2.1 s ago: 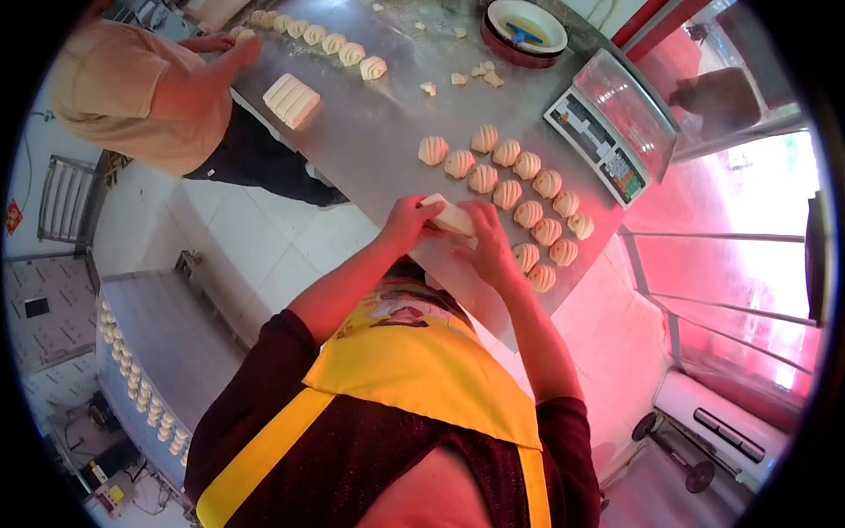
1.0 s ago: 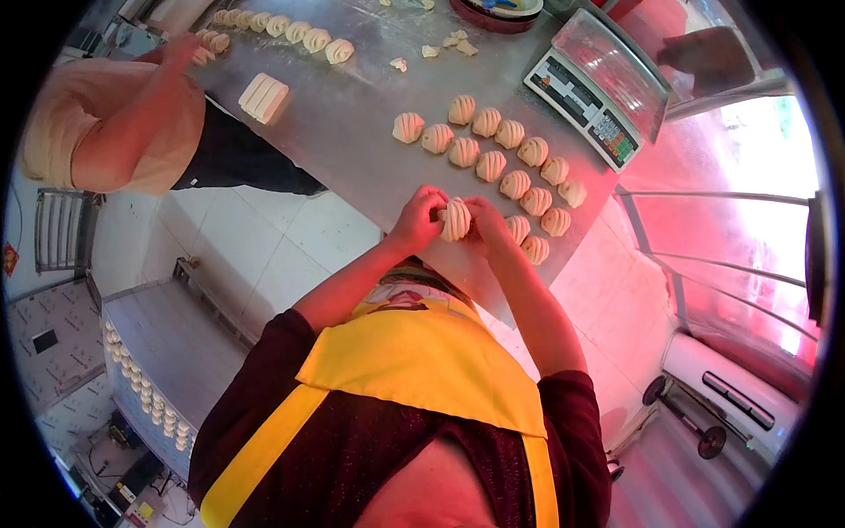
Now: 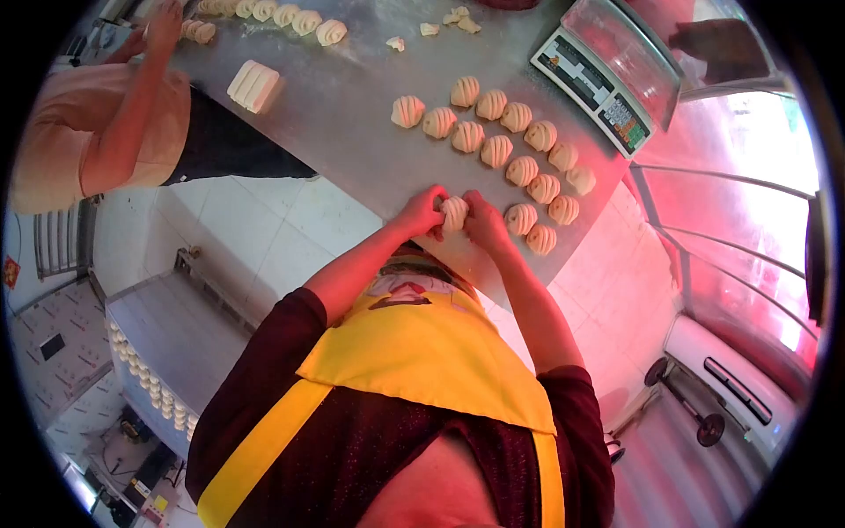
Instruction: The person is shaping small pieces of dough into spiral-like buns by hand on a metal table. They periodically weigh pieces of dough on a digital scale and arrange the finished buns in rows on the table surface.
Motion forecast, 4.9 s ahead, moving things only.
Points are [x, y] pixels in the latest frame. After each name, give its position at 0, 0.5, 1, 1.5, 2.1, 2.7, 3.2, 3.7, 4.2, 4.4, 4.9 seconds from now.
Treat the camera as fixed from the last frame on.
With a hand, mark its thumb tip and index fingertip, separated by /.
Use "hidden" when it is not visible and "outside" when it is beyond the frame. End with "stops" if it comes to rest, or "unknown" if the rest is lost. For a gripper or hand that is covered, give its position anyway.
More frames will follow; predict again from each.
dough piece / spiral bun: [453, 213] [454, 210] [452, 212] [493, 199] stops
dough piece / spiral bun: [264, 90] [264, 90] [264, 90] [264, 90] [264, 94] [321, 100] [407, 178] [393, 243] [384, 204] [396, 214] [407, 174]
left hand: [446, 215]/[446, 207] [444, 207]/[440, 203] [441, 206]/[437, 201] [457, 195]/[459, 177] [304, 190]/[308, 187] [334, 119]/[346, 101] [395, 148]/[424, 156] [408, 217]/[419, 244] [389, 180]/[412, 190] [410, 186]/[427, 208] [401, 148]/[424, 143]
right hand: [465, 216]/[465, 206] [467, 215]/[468, 206] [467, 218]/[470, 202] [508, 220]/[512, 209] [264, 88]/[279, 64] [327, 103]/[336, 95] [435, 192]/[439, 157] [428, 230]/[421, 208] [421, 147]/[408, 129] [427, 185]/[414, 178] [439, 71]/[441, 52]

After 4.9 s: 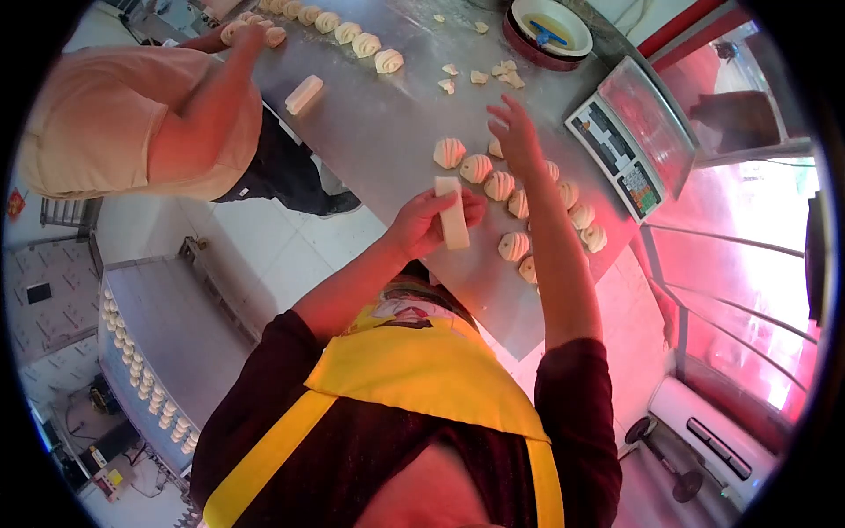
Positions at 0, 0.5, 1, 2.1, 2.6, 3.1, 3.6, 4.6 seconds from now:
dough piece / spiral bun: [452, 213] [469, 205] [467, 232] [474, 259] [471, 263] [472, 262] [471, 263] [489, 230]
left hand: [451, 189]/[470, 187] [462, 188]/[463, 196] [463, 214]/[461, 208] [466, 254]/[468, 249] [462, 262]/[464, 255] [464, 256]/[462, 247] [461, 257]/[461, 248] [423, 222]/[424, 204]
right hand: [489, 123]/[493, 105] [481, 222]/[488, 199] [475, 259]/[474, 235] [482, 263]/[478, 264] [478, 271]/[483, 262] [481, 270]/[486, 259] [483, 270]/[488, 260] [486, 264]/[481, 257]

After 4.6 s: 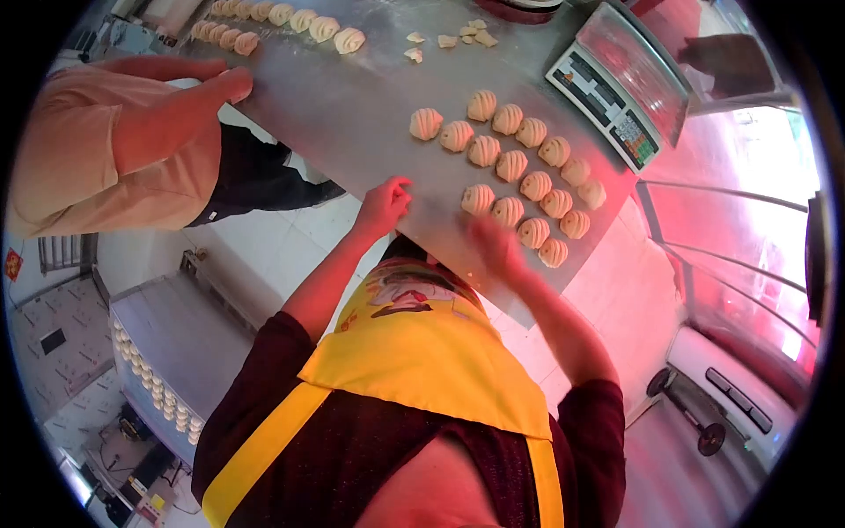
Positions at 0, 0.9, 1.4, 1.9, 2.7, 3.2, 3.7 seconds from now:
dough piece / spiral bun: [507, 211] [510, 212] [396, 182] [353, 113] [353, 113] [353, 114] hidden
dough piece / spiral bun: [478, 199] [493, 197] [377, 178] [358, 155] [331, 123] [331, 123] hidden
spiral dough bun: [533, 232] [533, 225] [414, 186] [371, 113] stops
spiral dough bun: [553, 252] [548, 240] [475, 178] [391, 120] stops
left hand: [407, 200]/[406, 181] [494, 221]/[518, 191] [390, 194]/[394, 166] [360, 131]/[348, 102] [388, 136]/[390, 88] [423, 151]/[438, 109] [367, 132]/[381, 93]
right hand: [479, 235]/[473, 228] [534, 247]/[555, 218] [421, 200]/[420, 168] [391, 137]/[389, 92] [483, 172]/[489, 127] [468, 165]/[476, 118] [437, 153]/[431, 107]

